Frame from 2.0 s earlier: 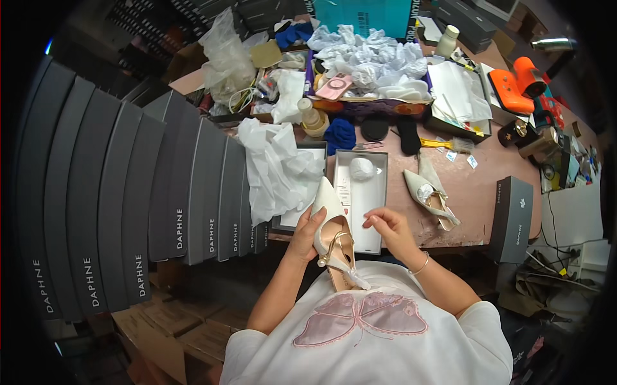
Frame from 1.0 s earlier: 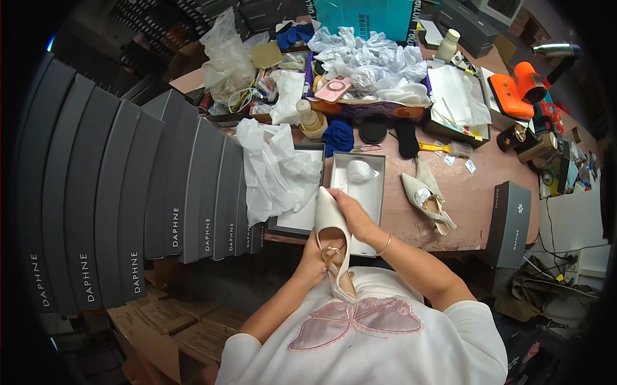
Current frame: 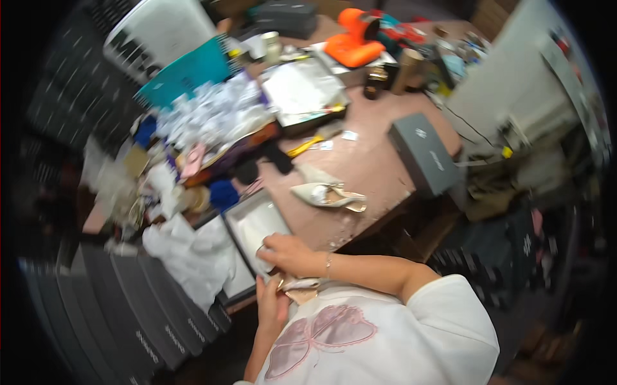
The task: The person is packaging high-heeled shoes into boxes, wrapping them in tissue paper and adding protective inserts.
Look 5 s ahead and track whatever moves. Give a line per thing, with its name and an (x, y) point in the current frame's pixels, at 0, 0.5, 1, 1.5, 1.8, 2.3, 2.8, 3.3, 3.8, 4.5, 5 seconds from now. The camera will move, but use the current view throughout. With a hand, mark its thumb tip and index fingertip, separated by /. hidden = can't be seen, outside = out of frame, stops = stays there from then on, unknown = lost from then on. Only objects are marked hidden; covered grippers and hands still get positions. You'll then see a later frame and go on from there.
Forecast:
white high-heeled slingback shoe: (284, 279) (287, 263) (293, 252) (270, 258) (279, 262) (279, 262) (266, 267) (258, 267) (257, 262) (267, 282) (281, 286)
white high-heeled slingback shoe: (328, 196) (328, 196) (328, 196) (330, 199) (321, 205) (307, 231) (315, 216) (271, 215) stops
black oval sponge: (278, 158) (278, 158) (278, 158) (278, 158) (278, 158) (278, 158) (278, 158) (278, 158) (263, 235) (268, 224) (286, 234)
left hand: (280, 280)/(271, 264) (283, 262)/(290, 258) (279, 274)/(253, 249) (282, 256)/(272, 243) (285, 259)/(280, 252) (278, 252)/(273, 236) (261, 258)/(258, 245) (259, 260)/(255, 255) (265, 271)/(257, 259) (261, 278)/(263, 262) (259, 277)/(262, 265)
right hand: (275, 267)/(262, 255) (284, 258)/(280, 239) (284, 237)/(278, 210) (356, 208)/(355, 191) (352, 211)/(335, 197) (320, 225)/(314, 218) (317, 206)/(324, 203) (272, 169)/(262, 154) (279, 230)/(259, 236) (285, 232)/(260, 227) (276, 239)/(268, 224)

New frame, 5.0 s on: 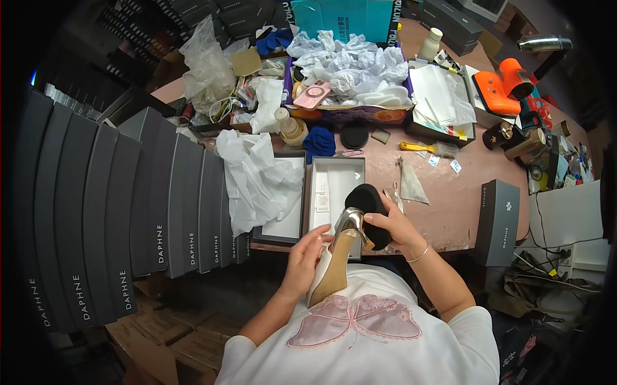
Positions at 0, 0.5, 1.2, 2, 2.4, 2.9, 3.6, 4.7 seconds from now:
white high-heeled slingback shoe: (336, 258) (348, 257) (349, 258) (340, 244) (331, 246) (340, 255) (334, 272) (324, 277)
black oval sponge: (369, 216) (381, 215) (385, 219) (374, 225) (377, 188) (375, 172) stops
off-white cleaning cloth: (412, 183) (412, 183) (412, 183) (412, 183) (412, 183) (410, 188) (347, 250) (350, 273)
left hand: (324, 239)/(330, 229) (349, 277)/(344, 246) (349, 282)/(352, 260) (316, 233)/(310, 214) (338, 215)/(347, 224) (343, 220)/(359, 232) (342, 233)/(352, 253) (328, 240)/(341, 254)
right hand: (365, 216)/(359, 196) (374, 223)/(373, 197) (384, 222)/(383, 213) (365, 236)/(358, 204) (368, 187)/(367, 180) (406, 163)/(407, 159) (352, 254)/(350, 247) (348, 250)/(338, 243)

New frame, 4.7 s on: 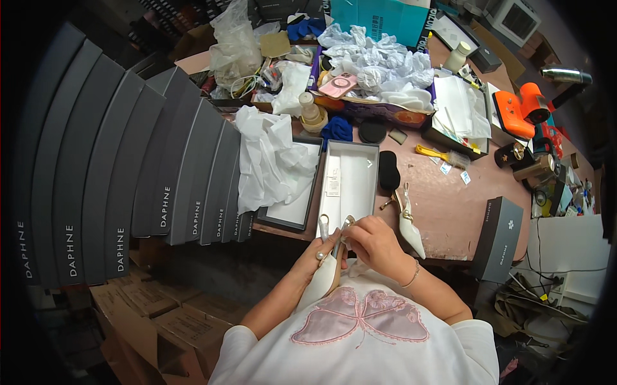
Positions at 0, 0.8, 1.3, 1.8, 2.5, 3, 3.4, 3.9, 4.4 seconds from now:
white high-heeled slingback shoe: (327, 266) (321, 248) (319, 242) (319, 243) (317, 246) (325, 248) (343, 256) (339, 259) (337, 259)
off-white cleaning cloth: (355, 264) (337, 217) (307, 93) (302, 101) (300, 107) (374, 216) (364, 242) (363, 249) (366, 258)
left hand: (336, 228)/(346, 245) (318, 214)/(333, 228) (312, 212)/(331, 221) (313, 213)/(333, 222) (311, 215)/(333, 225) (325, 214)/(336, 234) (358, 224)/(366, 238) (356, 228)/(360, 246) (353, 226)/(359, 241)
right hand: (356, 241)/(348, 231) (335, 210)/(332, 199) (314, 99)/(313, 96) (306, 114)/(306, 98) (308, 112)/(308, 101) (376, 203)/(374, 200) (365, 248)/(364, 237) (363, 245)/(364, 239) (360, 239)/(362, 233)

